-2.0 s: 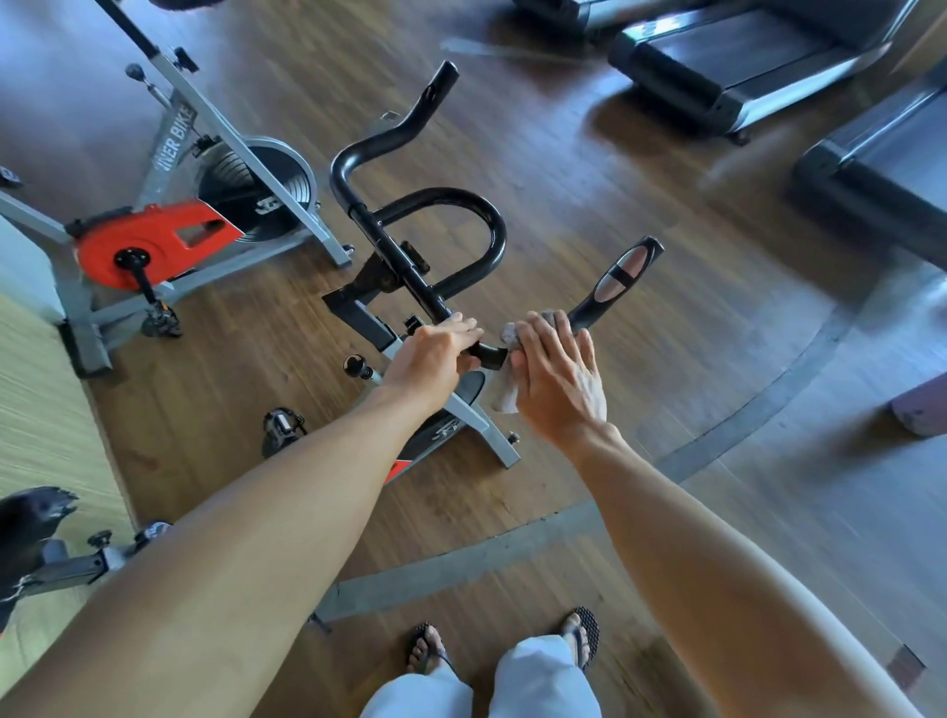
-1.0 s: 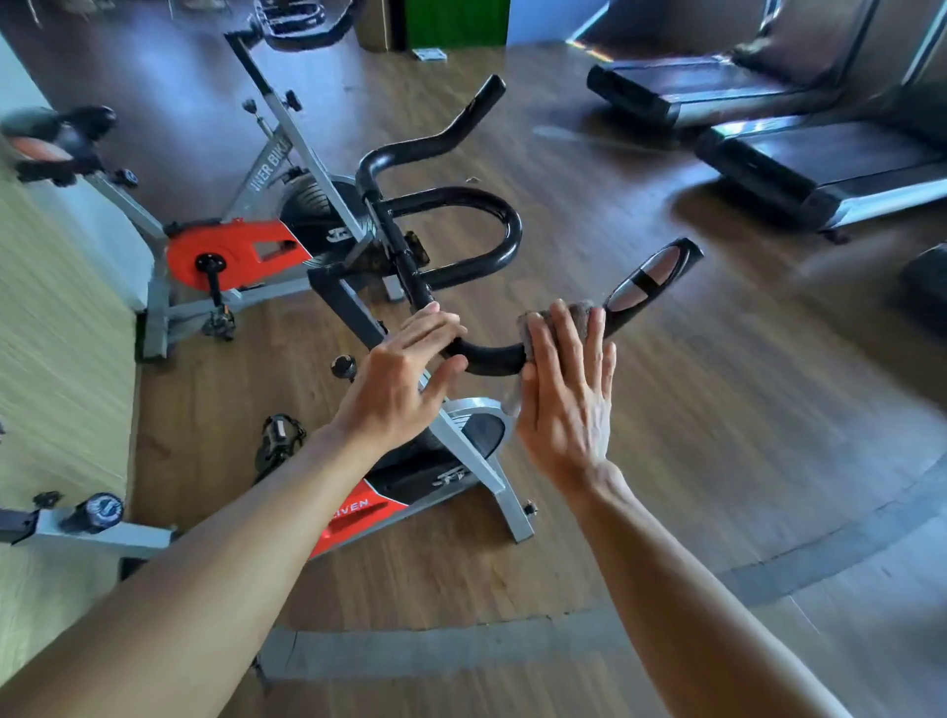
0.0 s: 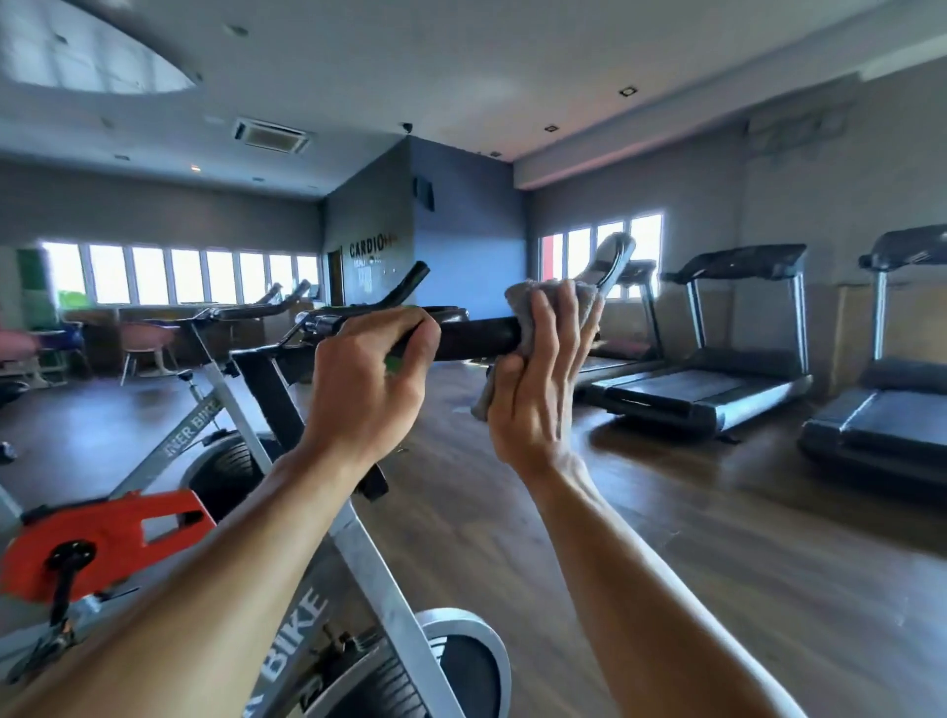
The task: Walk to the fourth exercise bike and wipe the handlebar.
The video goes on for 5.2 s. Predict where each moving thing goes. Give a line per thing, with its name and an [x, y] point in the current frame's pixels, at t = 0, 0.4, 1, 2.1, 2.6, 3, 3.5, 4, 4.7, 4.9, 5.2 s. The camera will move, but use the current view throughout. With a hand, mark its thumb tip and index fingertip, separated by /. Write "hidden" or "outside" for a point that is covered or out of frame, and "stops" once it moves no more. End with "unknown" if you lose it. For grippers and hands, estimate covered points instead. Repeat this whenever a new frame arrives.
gray cleaning cloth: [528, 312] [496, 312] [463, 321] [541, 314] [489, 313] [474, 305] [432, 322] [502, 321] [497, 316] [454, 358] [458, 369]
left hand: [428, 322]/[431, 343] [426, 320]/[436, 335] [415, 324]/[434, 322] [412, 326]/[426, 323] [417, 341]/[423, 330] [417, 323]/[423, 337] [404, 340]/[410, 324] [479, 282]/[455, 314] [497, 296]/[478, 339] [444, 306]/[431, 344] [449, 314]/[441, 354]
right hand: [522, 338]/[544, 290] [485, 345]/[510, 291] [447, 353]/[485, 295] [550, 324]/[551, 291] [503, 305]/[493, 320] [465, 301]/[470, 330] [439, 291]/[450, 334] [537, 337]/[519, 334] [539, 356]/[515, 329] stops

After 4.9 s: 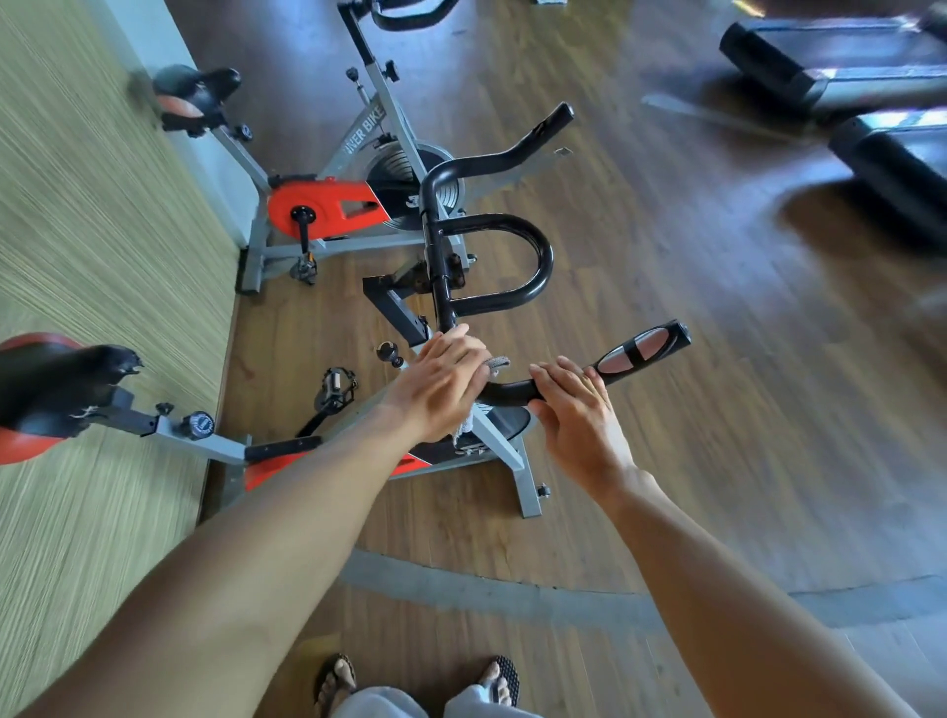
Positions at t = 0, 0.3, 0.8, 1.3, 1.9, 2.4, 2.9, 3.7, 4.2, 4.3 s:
gray cleaning cloth: [476, 400] [474, 410] [475, 356] [473, 352] [473, 382] [487, 384] [482, 379] [453, 375] [450, 362] [446, 370]
left hand: [480, 365]/[478, 358] [482, 371]/[482, 368] [468, 342]/[474, 348] [464, 343]/[472, 349] [473, 368]/[480, 356] [485, 398]/[491, 362] [488, 396]/[493, 364] [447, 390]/[451, 344] [437, 378]/[447, 330] [442, 390]/[456, 344]
right hand: [539, 402]/[540, 369] [540, 403]/[539, 370] [544, 403]/[539, 367] [543, 406]/[540, 366] [531, 398]/[533, 371] [529, 396]/[526, 368] [513, 398]/[519, 373] stops

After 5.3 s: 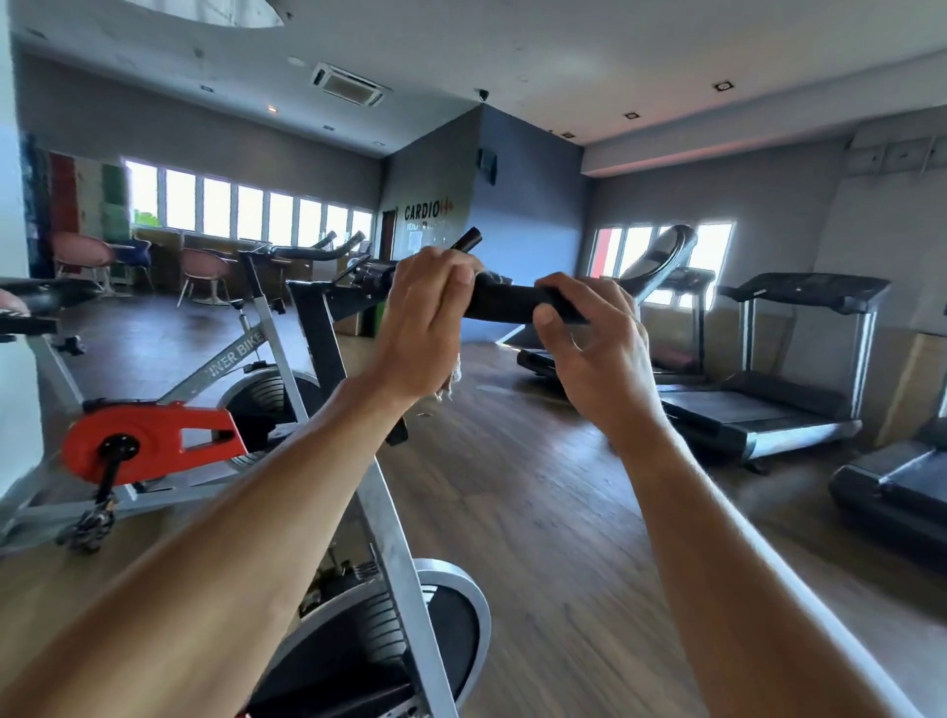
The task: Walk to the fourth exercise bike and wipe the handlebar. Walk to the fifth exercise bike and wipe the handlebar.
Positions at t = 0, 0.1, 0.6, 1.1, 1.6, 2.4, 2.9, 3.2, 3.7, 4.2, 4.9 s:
gray cleaning cloth: [450, 373] [515, 281] [506, 286] [536, 287] [501, 278] [535, 286] [522, 292] [584, 289] outside hidden hidden
left hand: [474, 267]/[491, 277] [498, 283]/[509, 275] [503, 287]/[499, 283] [581, 283]/[548, 300] [460, 308]/[472, 292] [473, 293]/[476, 285] [471, 286]/[478, 284] [521, 265]/[514, 272] [898, 701]/[872, 644] outside unknown
right hand: [542, 303]/[540, 282] [543, 304]/[541, 281] [551, 312]/[554, 297] [621, 320]/[588, 289] [503, 269]/[505, 291] [534, 265]/[537, 299] [522, 270]/[528, 287] [600, 270]/[595, 279] outside unknown

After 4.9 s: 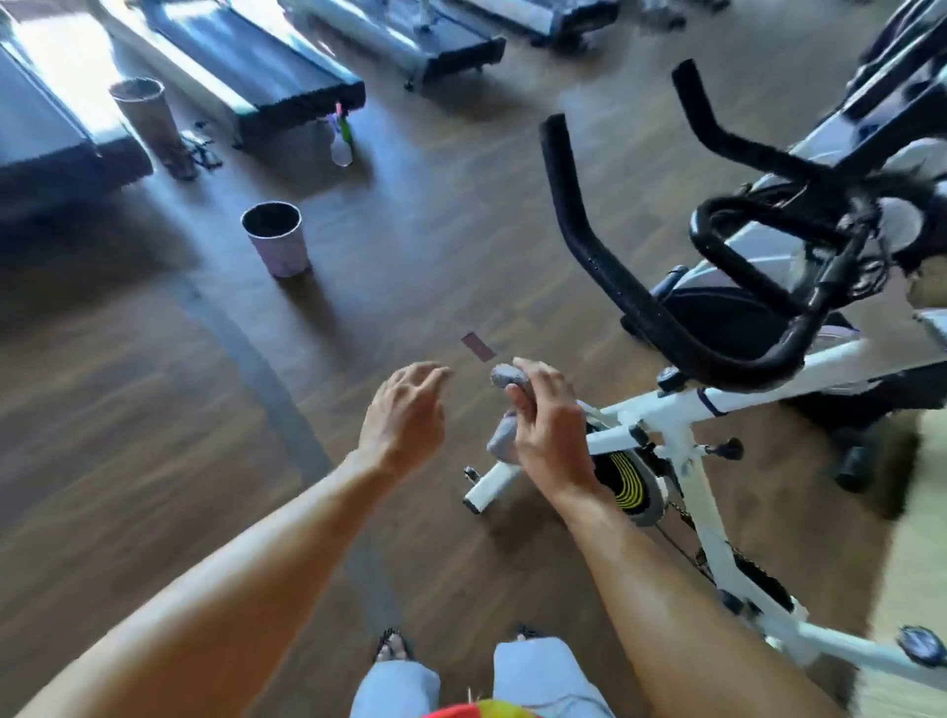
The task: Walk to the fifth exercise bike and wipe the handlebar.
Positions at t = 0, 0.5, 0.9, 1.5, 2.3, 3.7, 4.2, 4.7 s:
gray cleaning cloth: [507, 403] [577, 217] [556, 240] hidden hidden hidden [573, 140] [570, 173]
left hand: [435, 409]/[453, 372] [515, 201]/[541, 153] [538, 183]/[567, 141] [604, 226]/[596, 219] [581, 176]/[581, 176] [581, 167]/[581, 168] [567, 201]/[586, 185] [566, 215]/[594, 186]
right hand: [512, 381]/[513, 363] [611, 172]/[618, 174] [576, 178]/[585, 176] [603, 274]/[603, 272] [591, 255]/[595, 236] [590, 254]/[596, 229] [585, 257]/[599, 227] [575, 275]/[595, 238]

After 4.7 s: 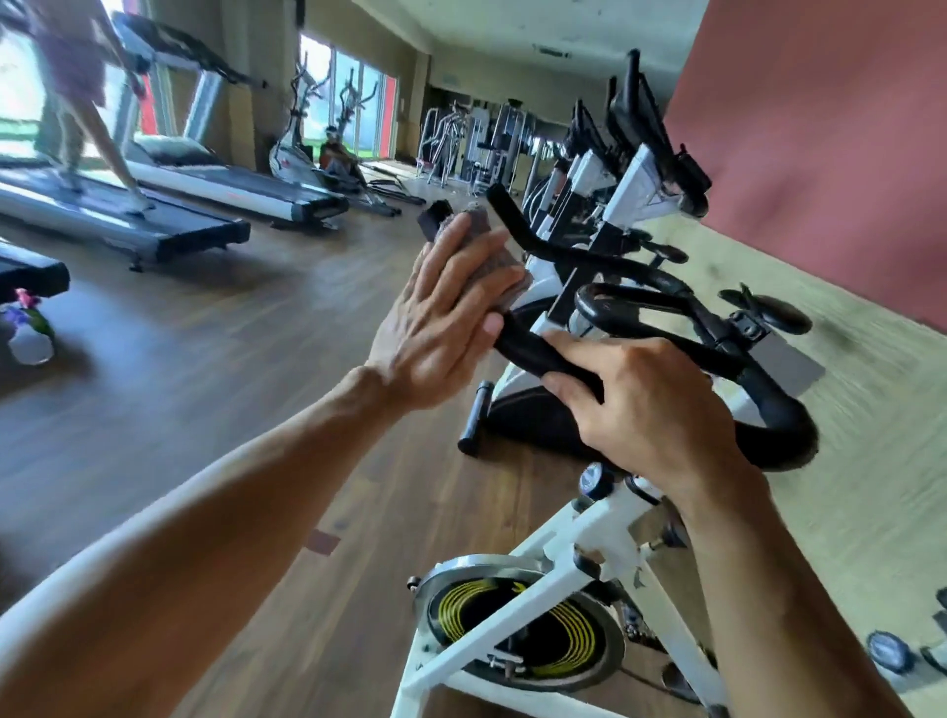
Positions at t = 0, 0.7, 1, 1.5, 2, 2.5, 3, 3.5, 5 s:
gray cleaning cloth: [485, 255] [485, 291] [455, 245] [456, 256] [474, 276] [489, 241] [537, 323] [582, 396] [627, 406]
left hand: [501, 305]/[513, 269] [500, 339]/[522, 289] [480, 298]/[498, 248] [484, 296]/[499, 250] [502, 328]/[525, 286] [506, 304]/[512, 286] [533, 318]/[524, 313] [605, 341]/[578, 344] [629, 358]/[614, 349]
right hand: [544, 377]/[543, 326] [537, 372]/[531, 335] [538, 369]/[537, 323] [532, 370]/[523, 331] [538, 372]/[533, 337] [544, 370]/[557, 334] [582, 380]/[583, 353] [685, 420]/[678, 383] [707, 429]/[690, 392]

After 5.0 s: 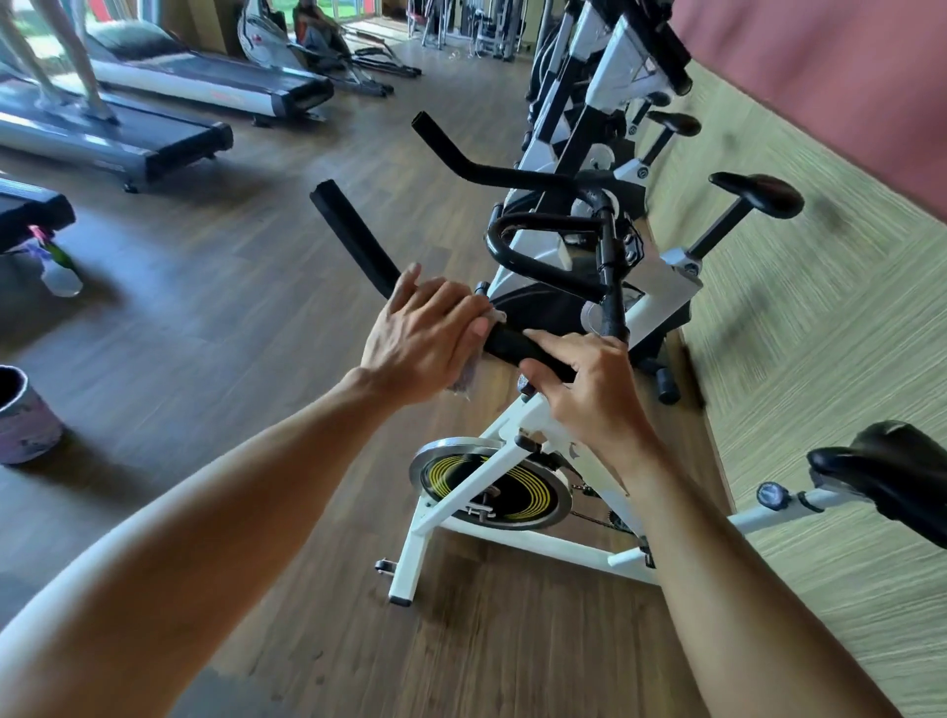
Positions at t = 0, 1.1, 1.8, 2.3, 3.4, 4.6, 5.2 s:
gray cleaning cloth: [476, 343] [467, 301] [430, 291] [440, 302] [495, 315] hidden hidden
left hand: [470, 310]/[475, 298] [461, 307]/[449, 289] [434, 294]/[414, 273] [436, 312]/[422, 275] [484, 320]/[482, 300] [593, 347]/[567, 346] [582, 352]/[569, 334]
right hand: [523, 360]/[526, 330] [531, 359]/[511, 356] [527, 356]/[511, 346] [523, 360]/[507, 355] [554, 355]/[552, 334] [595, 368]/[580, 334] [594, 367]/[578, 333]

